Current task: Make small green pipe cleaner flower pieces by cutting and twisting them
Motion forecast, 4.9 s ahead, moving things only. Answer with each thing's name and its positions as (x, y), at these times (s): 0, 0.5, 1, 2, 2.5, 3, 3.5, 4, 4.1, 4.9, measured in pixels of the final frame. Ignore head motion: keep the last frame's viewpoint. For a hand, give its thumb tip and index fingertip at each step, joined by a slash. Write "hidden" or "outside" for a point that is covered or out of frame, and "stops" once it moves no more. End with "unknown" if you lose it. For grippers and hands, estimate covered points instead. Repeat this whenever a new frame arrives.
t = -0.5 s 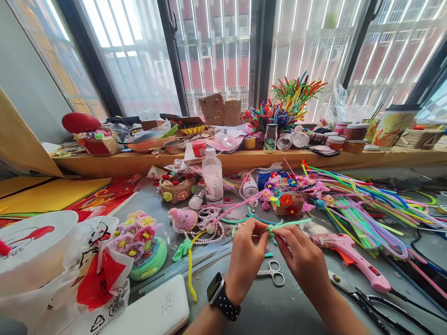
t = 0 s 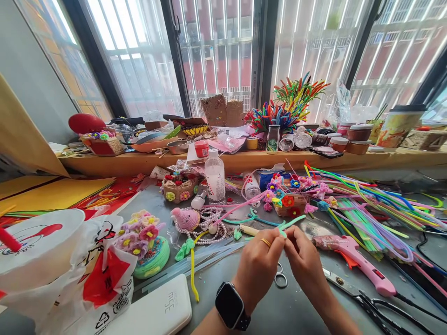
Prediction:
light green pipe cleaner flower piece: (282, 229) (276, 230) (277, 233) (276, 236) (272, 238) (275, 237) (273, 235) (272, 235) (272, 236) (262, 223)
left hand: (277, 243)/(288, 244) (274, 233)/(276, 228) (282, 241)/(275, 233) (283, 242)/(265, 233) (275, 245)/(276, 252) (275, 246)/(275, 252) (277, 244)/(278, 240) (278, 243)/(276, 236) (278, 243)/(276, 235) (267, 228)/(267, 222)

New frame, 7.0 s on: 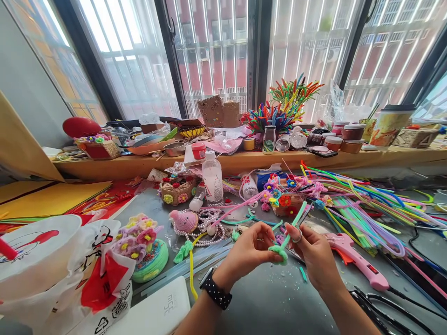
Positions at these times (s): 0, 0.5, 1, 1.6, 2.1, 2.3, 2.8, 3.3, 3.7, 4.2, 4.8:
light green pipe cleaner flower piece: (280, 250) (273, 237) (254, 216) (260, 220) (257, 217) (258, 218) (256, 218) (258, 221) (257, 217) stops
small silver scissors: (298, 229) (300, 225) (270, 239) (270, 242) (270, 239) (269, 241) (270, 240) (269, 240) (273, 236) (268, 240) (268, 240)
left hand: (288, 261)/(273, 242) (275, 243)/(269, 234) (254, 219)/(251, 218) (260, 222)/(256, 222) (258, 219)/(253, 217) (258, 220)/(255, 217) (257, 219)/(253, 216) (259, 221)/(258, 217) (258, 219)/(256, 215) (258, 220)/(250, 213) (256, 218)/(254, 213)
right hand: (287, 227)/(292, 242) (293, 222)/(293, 234) (262, 250)/(271, 258) (260, 252)/(274, 261) (262, 249)/(279, 262) (261, 252)/(279, 265) (262, 248)/(279, 261) (259, 252)/(277, 262) (263, 246)/(281, 260) (259, 252)/(276, 262) (259, 252)/(276, 263)

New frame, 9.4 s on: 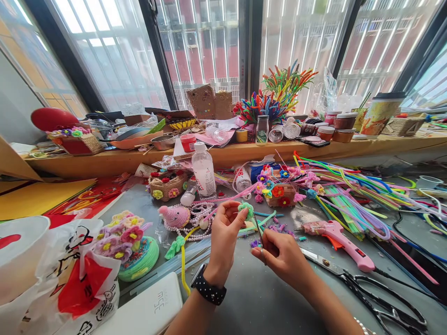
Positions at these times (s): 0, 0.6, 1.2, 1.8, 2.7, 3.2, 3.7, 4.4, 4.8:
left hand: (246, 210)/(239, 206) (245, 210)/(238, 205) (246, 211)/(239, 206) (249, 212)/(247, 210) (248, 212)/(246, 209) (249, 211)/(246, 206) (248, 211)/(240, 203) (250, 212)/(249, 209) (251, 213)/(249, 213)
right hand: (250, 250)/(269, 256) (254, 244)/(270, 255) (254, 241)/(271, 255) (252, 244)/(269, 254) (254, 241)/(271, 253) (251, 247)/(270, 255) (251, 248)/(269, 256) (255, 250)/(267, 257) (253, 244)/(270, 255)

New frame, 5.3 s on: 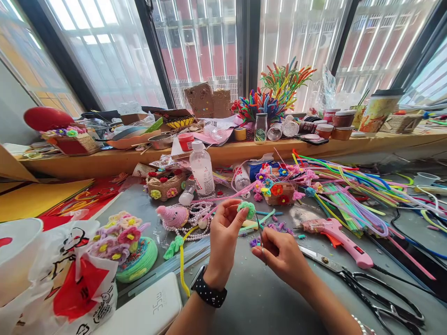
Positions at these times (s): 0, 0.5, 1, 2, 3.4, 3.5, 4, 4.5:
left hand: (247, 210)/(241, 203) (243, 209)/(235, 204) (249, 212)/(245, 211) stops

